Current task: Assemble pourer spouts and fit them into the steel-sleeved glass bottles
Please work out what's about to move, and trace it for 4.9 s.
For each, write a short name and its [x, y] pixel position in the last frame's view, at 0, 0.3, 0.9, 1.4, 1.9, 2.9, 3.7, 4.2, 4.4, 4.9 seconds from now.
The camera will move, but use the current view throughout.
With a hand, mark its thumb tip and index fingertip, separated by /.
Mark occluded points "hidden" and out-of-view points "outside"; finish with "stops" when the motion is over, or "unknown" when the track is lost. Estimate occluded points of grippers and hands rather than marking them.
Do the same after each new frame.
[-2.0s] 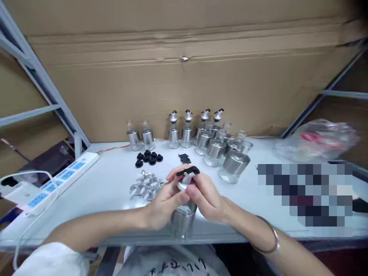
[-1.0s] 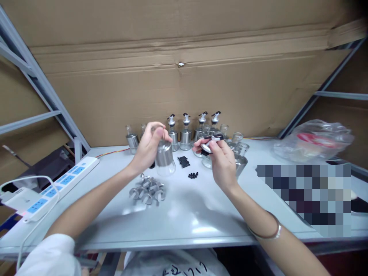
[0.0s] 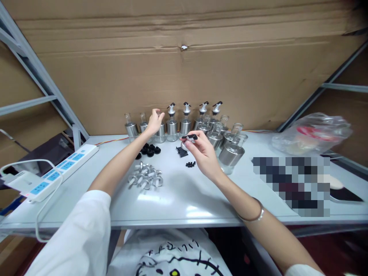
silver pourer spout: [187, 143] [182, 149] [176, 196] [175, 189] [175, 198] [175, 195] [175, 191] [177, 183] [178, 185] [179, 191]
black spout lever: [189, 137] [183, 143] [176, 188] [177, 183] [176, 190] [190, 154] [185, 155] hidden hidden hidden
small black spout cap: hidden hidden hidden hidden hidden [176, 182] [177, 180] [185, 174] [184, 175] [181, 180]
black ribbed stopper: [185, 153] [180, 156] hidden hidden hidden hidden hidden hidden [178, 194] [180, 203]
left hand: [163, 114]/[161, 112] [154, 116]/[150, 110] [175, 224]/[193, 213] [176, 195]/[184, 200] [188, 214]/[181, 212] [187, 208]/[183, 204] [186, 204]/[181, 194] [180, 188]/[182, 182] [176, 193]/[182, 185] [178, 195]/[185, 197]
right hand: [186, 141]/[180, 143] [179, 146]/[181, 146] [178, 196]/[171, 192] [172, 193]/[176, 187] [170, 207]/[186, 188] [191, 148]/[190, 153] [189, 156]/[184, 157] [181, 164]/[183, 170] [176, 176]/[181, 183] [174, 173]/[181, 183]

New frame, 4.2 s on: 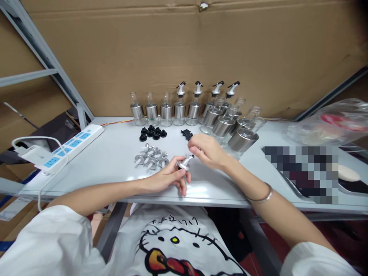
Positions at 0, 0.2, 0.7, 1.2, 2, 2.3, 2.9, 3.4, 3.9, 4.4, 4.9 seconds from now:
small black spout cap: [193, 156] [191, 157] [188, 161] [192, 149] [198, 134] [198, 136] [198, 141] [197, 141] [199, 145] hidden hidden
black ribbed stopper: hidden [185, 174] [187, 182] [183, 177] [184, 174] stops
left hand: [188, 169]/[188, 164] [184, 173]/[189, 166] [186, 175]/[191, 178] [184, 170]/[187, 176] [181, 173]/[185, 169] [182, 172]/[185, 168] [182, 171]/[185, 167] [185, 173]/[187, 168] stops
right hand: [189, 146]/[190, 152] [183, 157]/[187, 164] [182, 154]/[187, 164] [180, 151]/[193, 162] [199, 134]/[197, 136] [200, 135]/[197, 137] [199, 141]/[199, 142] [197, 138]/[198, 145] [198, 135]/[199, 146] [194, 138]/[195, 150] [190, 140]/[189, 150]

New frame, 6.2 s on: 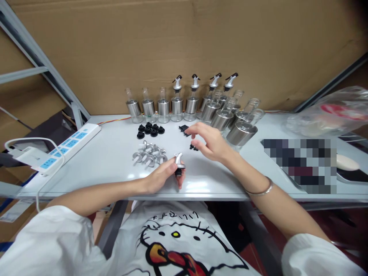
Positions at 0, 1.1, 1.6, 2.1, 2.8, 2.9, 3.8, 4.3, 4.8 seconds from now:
silver pourer spout: [179, 162] [194, 155] [191, 155] [187, 166] [182, 149] [183, 148] [198, 139] [180, 146] [174, 156]
black ribbed stopper: [179, 172] [187, 156] [184, 155] [179, 165] [176, 147] [177, 148] [147, 130] [146, 134] hidden
left hand: [177, 162]/[183, 173] [186, 162]/[176, 155] [188, 160]/[177, 154] [180, 172]/[173, 163] [173, 148]/[169, 148] [175, 146]/[172, 150] [150, 133]/[151, 131] [142, 136]/[150, 134] [142, 170]/[164, 139]
right hand: [191, 142]/[184, 135] [196, 148]/[197, 158] [188, 145]/[199, 158] [186, 163]/[189, 174] [181, 155]/[179, 152] [185, 154]/[180, 149] [206, 142]/[194, 137] [184, 146]/[178, 143] [179, 160]/[171, 150]

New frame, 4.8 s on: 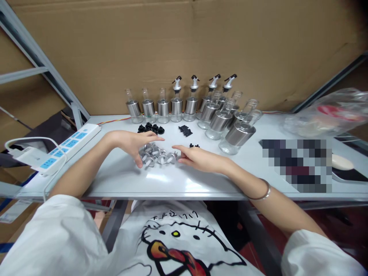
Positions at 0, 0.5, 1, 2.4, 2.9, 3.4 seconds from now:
silver pourer spout with black stopper: [177, 84] [177, 84] [177, 84] [177, 84] [175, 85] [201, 62]
black spout lever: [177, 78] [177, 78] [177, 78] [177, 78] [187, 70] [202, 58]
left hand: [143, 170]/[164, 139] [156, 174]/[168, 145] [145, 169]/[162, 146] [141, 147]/[147, 134] [144, 147]/[149, 135] [176, 140]/[161, 106]
right hand: [179, 160]/[171, 150] [172, 170]/[163, 153] [166, 166]/[156, 146] [181, 95]/[184, 74] [175, 92]/[172, 82] [190, 74]/[199, 46]

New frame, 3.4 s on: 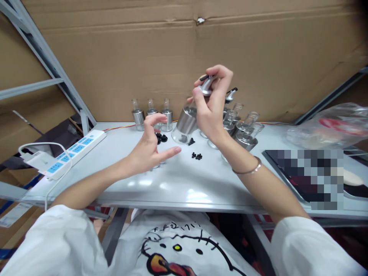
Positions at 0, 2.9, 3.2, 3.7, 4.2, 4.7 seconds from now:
steel-sleeved glass bottle: [187, 123] [184, 179] [184, 178] [187, 176] [187, 115] [182, 117]
silver pourer spout with black stopper: [206, 87] [189, 137] [209, 136] [212, 141] [196, 87] [188, 97]
black spout lever: [205, 77] [189, 128] [200, 134] [207, 142] [194, 87] [187, 96]
left hand: [180, 149]/[167, 117] [191, 205]/[191, 185] [191, 206]/[193, 185] [191, 210]/[195, 179] [194, 186]/[191, 162] [192, 184]/[191, 169]
right hand: [195, 90]/[203, 66] [186, 134]/[186, 139] [194, 151]/[189, 138] [186, 157]/[188, 149] [183, 93]/[192, 95] [183, 103]/[188, 102]

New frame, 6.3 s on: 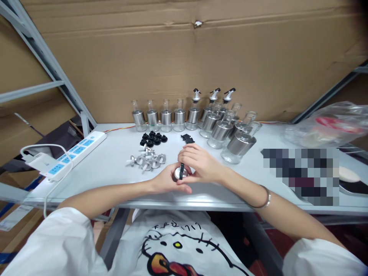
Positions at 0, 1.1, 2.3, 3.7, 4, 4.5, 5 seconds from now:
black spout lever: [182, 171] hidden [192, 145] hidden hidden hidden hidden
small black spout cap: hidden hidden [181, 159] [188, 147] [192, 144] [194, 144] [192, 152]
left hand: [195, 194]/[187, 176] [190, 188]/[183, 186] [190, 171]/[182, 168] [190, 170]/[186, 175] stops
right hand: [177, 186]/[180, 169] [186, 170]/[190, 173] [201, 146]/[191, 146] [187, 147]/[192, 153] [193, 144]/[192, 147] [198, 143]/[193, 146] [195, 150]/[191, 150]

